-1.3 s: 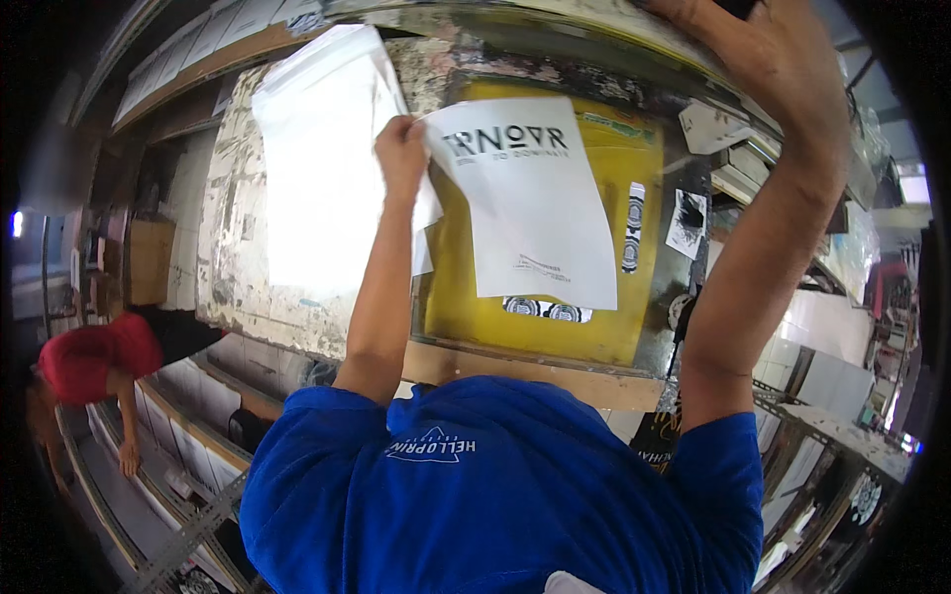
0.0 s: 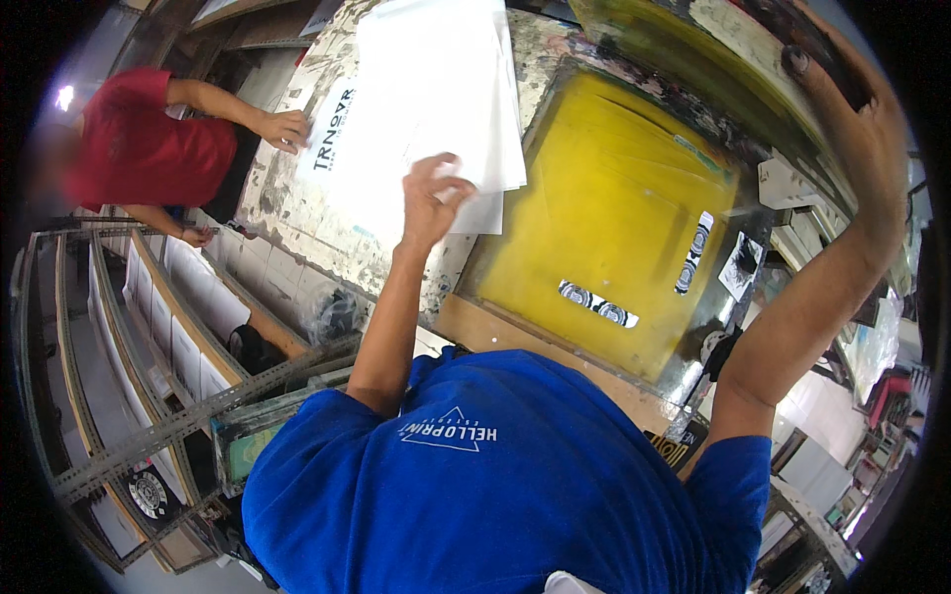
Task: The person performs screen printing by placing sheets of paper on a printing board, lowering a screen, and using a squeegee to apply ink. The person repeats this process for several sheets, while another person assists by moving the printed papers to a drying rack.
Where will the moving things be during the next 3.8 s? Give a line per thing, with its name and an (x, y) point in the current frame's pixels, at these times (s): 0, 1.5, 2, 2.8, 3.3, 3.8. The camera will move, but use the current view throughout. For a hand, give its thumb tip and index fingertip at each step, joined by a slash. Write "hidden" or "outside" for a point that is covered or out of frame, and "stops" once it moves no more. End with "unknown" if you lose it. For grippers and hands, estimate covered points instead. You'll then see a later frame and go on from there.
red-framed printing screen: (698, 59) (689, 111) (638, 201) (626, 199) (627, 199) (652, 187)
ink-stained red squeegee: (825, 52) hidden (623, 288) (671, 126) (677, 101) (655, 248)
white paper sheet: (438, 104) (295, 203) stops
left hand: (474, 193)/(471, 186) (653, 278)/(636, 177) (517, 288)/(497, 233) (513, 300)/(496, 248) (516, 302)/(494, 249) (524, 273)/(482, 212)
right hand: (791, 54)/(799, 23) (764, 120)/(773, 62) (606, 279)/(612, 240) (666, 132)/(661, 90) (680, 106)/(680, 74) (660, 269)/(657, 206)

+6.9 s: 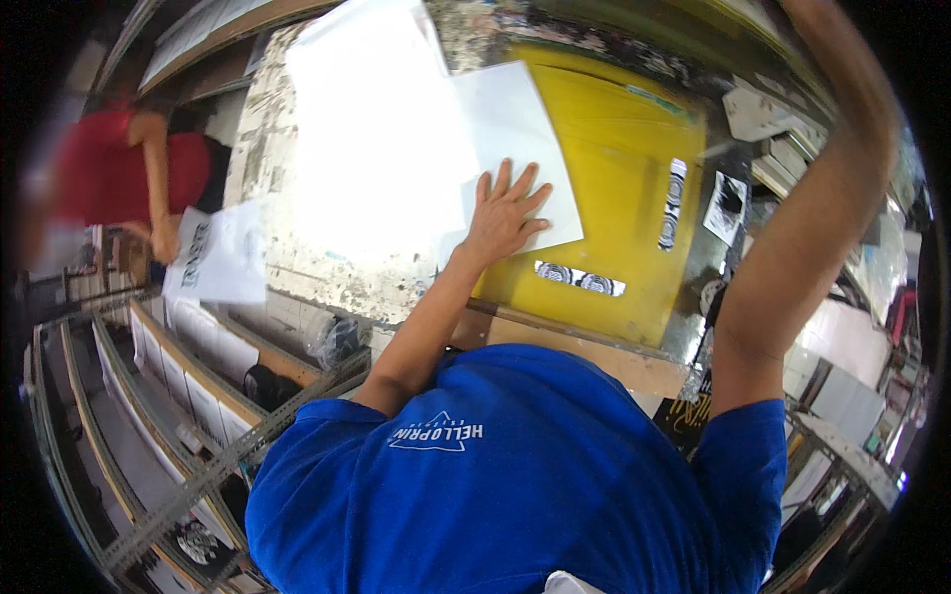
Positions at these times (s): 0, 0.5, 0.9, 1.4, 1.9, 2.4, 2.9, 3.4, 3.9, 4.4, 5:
red-framed printing screen: hidden hidden hidden (602, 152) (593, 160) (586, 163) (585, 161) (595, 160) (611, 51) outside outside
ink-stained red squeegee: hidden hidden hidden (610, 211) (600, 230) (619, 85) (609, 45) (614, 183) (698, 29) outside hidden
white paper sheet: (505, 160) (596, 176) (598, 179) hidden hidden hidden hidden hidden (619, 180) (604, 173) (429, 138)
left hand: (546, 228)/(547, 189) (616, 262)/(636, 226) (621, 265)/(641, 224) (500, 263)/(439, 191) (494, 284)/(466, 236) (496, 292)/(465, 241) (499, 295)/(463, 242) (496, 289)/(447, 235) (480, 97)/(447, 72) (545, 79)/(540, 75) (317, 150)/(315, 151)

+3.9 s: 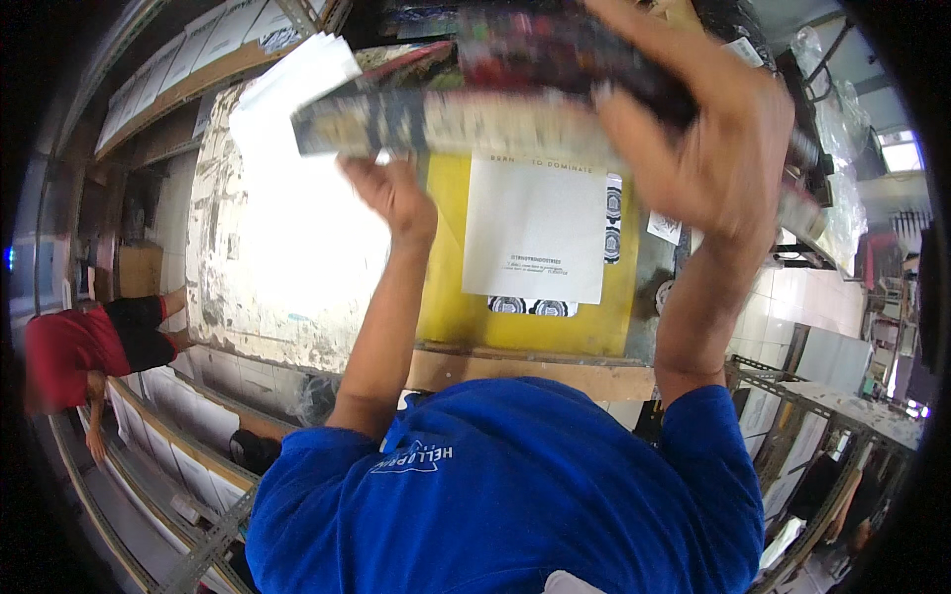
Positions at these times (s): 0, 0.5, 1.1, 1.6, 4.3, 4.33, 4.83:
red-framed printing screen: (520, 89) (540, 3) outside (539, 22) (529, 193) stops
ink-stained red squeegee: (594, 56) outside outside outside (545, 284) (547, 284) (548, 173)
white paper sheet: (535, 223) (539, 201) (368, 194) (277, 223) (172, 455) stops
left hand: (407, 151)/(374, 131) (473, 115)/(468, 112) (266, 216)/(264, 217) (231, 268)/(217, 277) (449, 324)/(408, 276) (449, 322)/(409, 276) (453, 327)/(417, 287)
right hand: (618, 108)/(598, 11) outside outside outside (533, 283)/(517, 246) (532, 286)/(515, 247) (544, 183)/(524, 139)

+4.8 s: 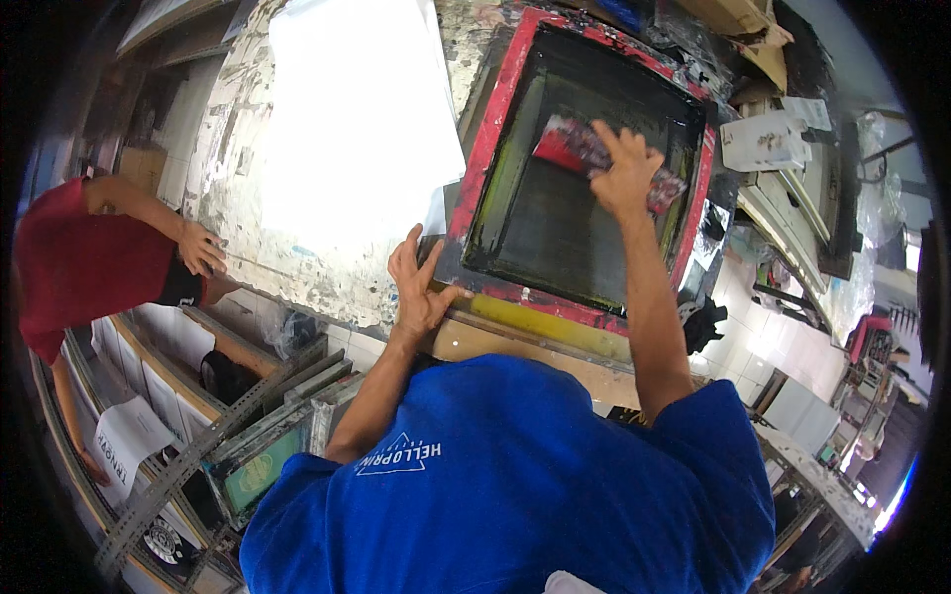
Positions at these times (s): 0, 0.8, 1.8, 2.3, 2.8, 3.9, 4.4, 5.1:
red-framed printing screen: (582, 171) (583, 182) (682, 104) (695, 63) (702, 38) (700, 41) (779, 132) (765, 146)
ink-stained red squeegee: (609, 163) (643, 66) hidden hidden hidden (832, 32) hidden hidden
white paper sheet: hidden hidden (655, 230) (592, 193) (457, 131) (200, 273) stops
white paper sheet: (357, 126) (357, 126) (357, 126) (357, 126) (355, 120) (351, 109) (553, 164) (584, 190)
left hand: (469, 292)/(443, 242) (470, 300)/(439, 244) (522, 44)/(507, 28) (545, 83)/(539, 76) (326, 104)/(327, 105) (383, 187)/(379, 180) (573, 235)/(586, 196) (594, 267)/(611, 231)
right hand: (601, 172)/(596, 122) (649, 70)/(653, 39) (811, 99)/(795, 21) unknown

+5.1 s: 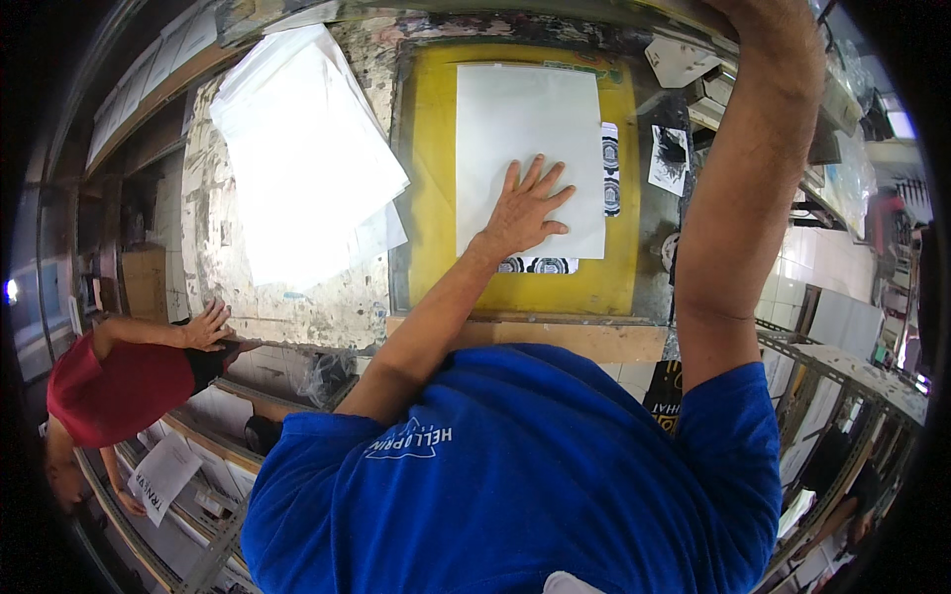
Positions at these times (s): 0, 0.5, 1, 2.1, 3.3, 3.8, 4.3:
red-framed printing screen: (565, 12) (483, 70) (525, 145) (519, 146) outside outside outside
ink-stained red squeegee: hidden (557, 30) (543, 240) (533, 40) hidden hidden hidden
white paper sheet: (529, 160) (526, 167) (526, 167) (526, 167) (526, 167) (525, 151) (346, 174)
left hand: (566, 231)/(571, 191) (487, 201)/(396, 122) (451, 289)/(402, 240) (454, 299)/(412, 252) (450, 69)/(435, 53) (440, 72)/(433, 70) (240, 209)/(239, 211)
right hand: outside (557, 18)/outside (527, 250)/(504, 203) (522, 42)/(498, 18) outside unknown

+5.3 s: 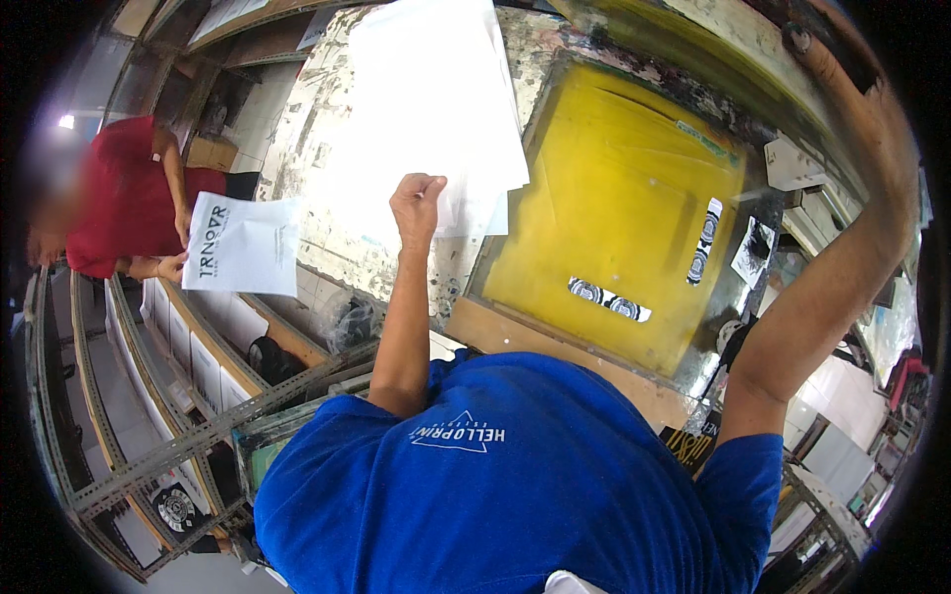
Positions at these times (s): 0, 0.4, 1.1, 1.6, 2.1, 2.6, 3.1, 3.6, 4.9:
red-framed printing screen: (698, 52) (748, 85) (827, 165) (773, 151) (651, 190) (636, 187) (635, 189) (638, 193) (699, 166)
ink-stained red squeegee: (832, 42) hidden hidden hidden (652, 267) (638, 233) (671, 100) (673, 83) (719, 96)
white paper sheet: (423, 119) (553, 169) (637, 204) (645, 210) hidden hidden hidden hidden (632, 239)
left hand: (446, 184)/(442, 184) (576, 238)/(583, 200) (651, 291)/(670, 256) (651, 255)/(645, 181) (534, 290)/(496, 216) (522, 297)/(503, 241) (524, 302)/(501, 248) (524, 304)/(498, 246) (573, 221)/(561, 189)
right hand: (799, 40)/(796, 22) (805, 21)/(804, 15) (781, 62)/(790, 29) (764, 92)/(780, 47) (641, 273)/(643, 227) (631, 243)/(626, 193) (665, 107)/(655, 62) (668, 79)/(666, 37) (758, 270)/(774, 192)

